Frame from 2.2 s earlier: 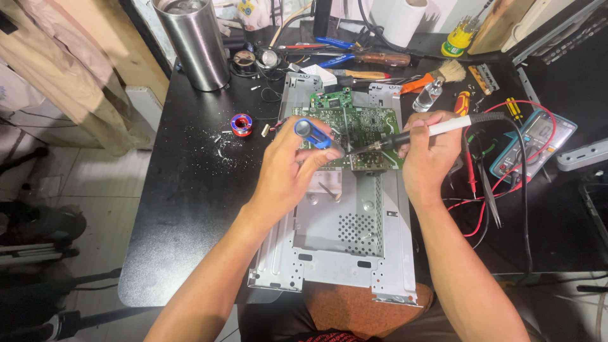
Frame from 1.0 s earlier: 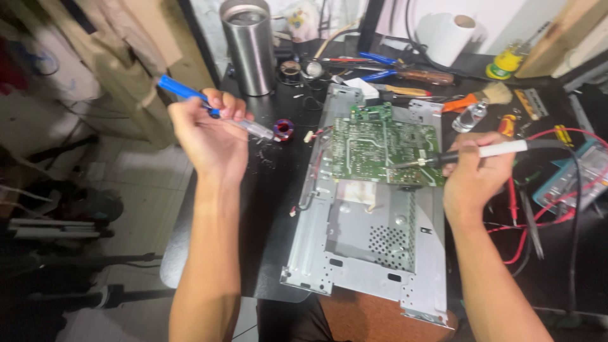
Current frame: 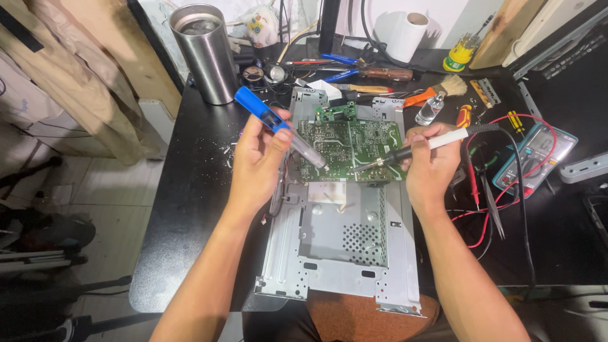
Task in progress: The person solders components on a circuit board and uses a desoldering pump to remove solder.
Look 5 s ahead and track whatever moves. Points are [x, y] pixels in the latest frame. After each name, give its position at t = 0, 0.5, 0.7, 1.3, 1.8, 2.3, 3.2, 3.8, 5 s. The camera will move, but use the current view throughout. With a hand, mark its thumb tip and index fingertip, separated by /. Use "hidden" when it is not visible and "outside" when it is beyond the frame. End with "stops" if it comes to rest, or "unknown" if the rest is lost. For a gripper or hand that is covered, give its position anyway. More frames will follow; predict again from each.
blue and silver desoldering pump: [283, 131] [304, 146] [306, 152] [312, 159] [315, 162] [318, 160] [165, 126] [168, 128] [287, 139]
black and white soldering iron: [418, 147] [415, 149] [415, 148] [415, 148] [415, 150] [420, 148] [430, 142] [430, 143] [419, 150]
left hand: [288, 132]/[287, 116] [314, 153]/[306, 135] [316, 159]/[309, 140] [321, 168]/[314, 147] [327, 173]/[321, 154] [328, 170]/[321, 151] [110, 115]/[161, 129] [146, 116]/[165, 123] [285, 140]/[285, 120]
right hand: [417, 137]/[429, 133] [415, 137]/[427, 134] [416, 138]/[427, 135] [416, 137]/[425, 137] [416, 138]/[427, 136] [423, 136]/[432, 133] [433, 129]/[441, 134] [434, 128]/[442, 134] [420, 138]/[431, 134]

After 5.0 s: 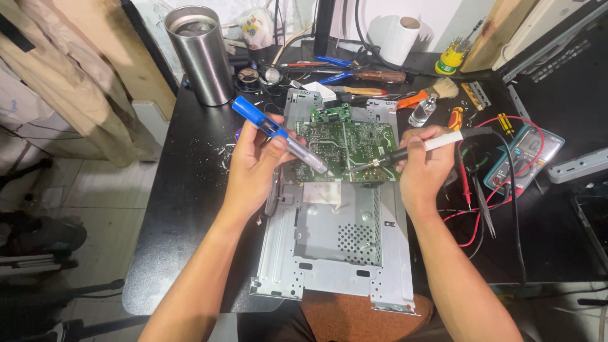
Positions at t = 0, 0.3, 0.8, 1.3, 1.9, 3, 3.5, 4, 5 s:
blue and silver desoldering pump: [283, 138] [289, 140] [296, 145] [297, 147] [306, 153] [319, 159] [240, 121] [163, 129] [254, 130]
left hand: [280, 138]/[280, 119] [291, 142]/[288, 125] [299, 149]/[297, 131] [301, 152]/[298, 133] [311, 159]/[308, 144] [326, 169]/[325, 154] [237, 121]/[237, 96] [85, 129]/[160, 138] [256, 131]/[255, 114]

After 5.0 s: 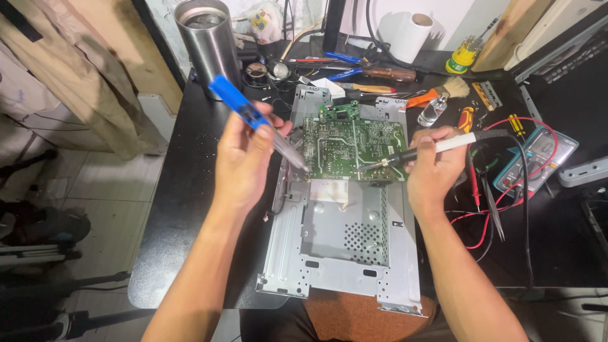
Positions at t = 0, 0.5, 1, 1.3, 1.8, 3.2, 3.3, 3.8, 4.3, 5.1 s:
blue and silver desoldering pump: [262, 125] [294, 139] [313, 151] [317, 153] [322, 156] [322, 155] [324, 156] [326, 159] [262, 122] [161, 125]
left hand: [264, 126]/[263, 109] [302, 148]/[299, 126] [323, 164]/[322, 143] [327, 166]/[324, 145] [333, 169]/[328, 146] [332, 168]/[328, 147] [333, 169]/[330, 148] [338, 171]/[335, 152] [274, 124]/[271, 101] [141, 113]/[160, 118]
right hand: [423, 138]/[437, 134] [421, 137]/[434, 136] [422, 137]/[434, 134] [422, 137]/[434, 134] [422, 136]/[434, 134] [422, 134]/[431, 134] [422, 134]/[430, 134] [421, 134]/[430, 133] [435, 131]/[445, 132] [436, 129]/[444, 131]

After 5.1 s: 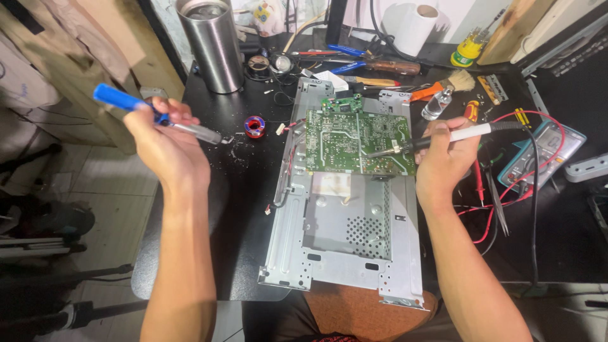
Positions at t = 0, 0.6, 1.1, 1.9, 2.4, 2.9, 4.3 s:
blue and silver desoldering pump: [161, 118] [270, 116] [303, 130] [308, 136] [313, 140] [322, 147] [278, 124]
black and white soldering iron: [435, 140] [428, 138] [423, 134] [417, 125] [418, 126] [421, 126] [431, 127]
left hand: [141, 105]/[161, 111] [269, 117]/[274, 100] [304, 133]/[304, 114] [312, 140]/[310, 124] [319, 145]/[315, 127] [329, 156]/[325, 138] [290, 128]/[289, 109]
right hand: [440, 124]/[448, 126] [432, 123]/[439, 125] [427, 121]/[437, 115] [420, 113]/[425, 102] [421, 114]/[428, 104] [423, 115]/[430, 105] [435, 113]/[443, 105]

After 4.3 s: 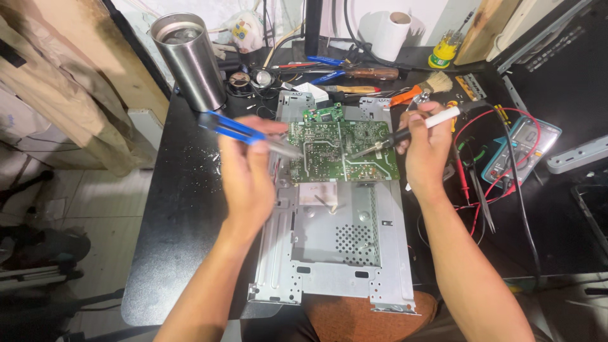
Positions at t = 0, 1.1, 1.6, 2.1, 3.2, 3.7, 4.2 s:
blue and silver desoldering pump: [257, 139] [155, 131] [156, 136] [149, 138] [129, 150] [135, 147] [135, 147]
black and white soldering iron: [411, 130] [417, 127] [419, 129] [421, 126] [208, 103] [207, 104] [204, 110]
left hand: [269, 141]/[267, 123] [141, 122]/[164, 126] [141, 127]/[156, 131] [133, 132]/[147, 133] [94, 152]/[99, 152] [101, 149]/[106, 149] [102, 150]/[107, 149]
right hand: [414, 116]/[421, 107] [418, 116]/[426, 109] [421, 116]/[428, 110] [425, 114]/[432, 112] [203, 143]/[199, 127] [205, 140]/[195, 125] [204, 144]/[197, 134]

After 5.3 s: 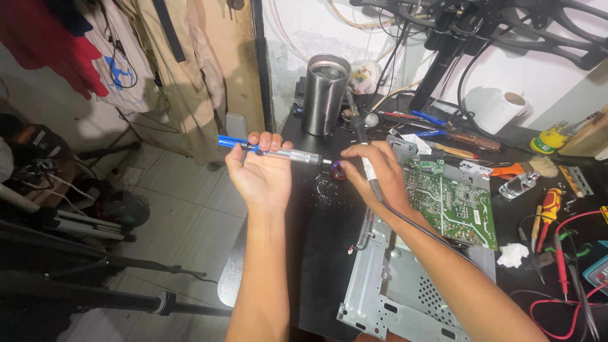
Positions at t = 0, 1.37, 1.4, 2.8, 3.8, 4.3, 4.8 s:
blue and silver desoldering pump: [272, 150] [411, 168] [411, 170] [404, 176] [427, 201] [430, 204] [433, 206]
black and white soldering iron: [363, 147] [528, 208] [526, 209] [510, 210] stops
left hand: [238, 143]/[251, 144] [417, 166]/[414, 142] [417, 167]/[412, 143] [409, 177]/[405, 161] [436, 208]/[433, 194] [437, 213]/[436, 197] [440, 216]/[438, 202]
right hand: [343, 165]/[349, 153] [545, 201]/[531, 201] [543, 201]/[529, 201] [520, 199]/[508, 203] stops

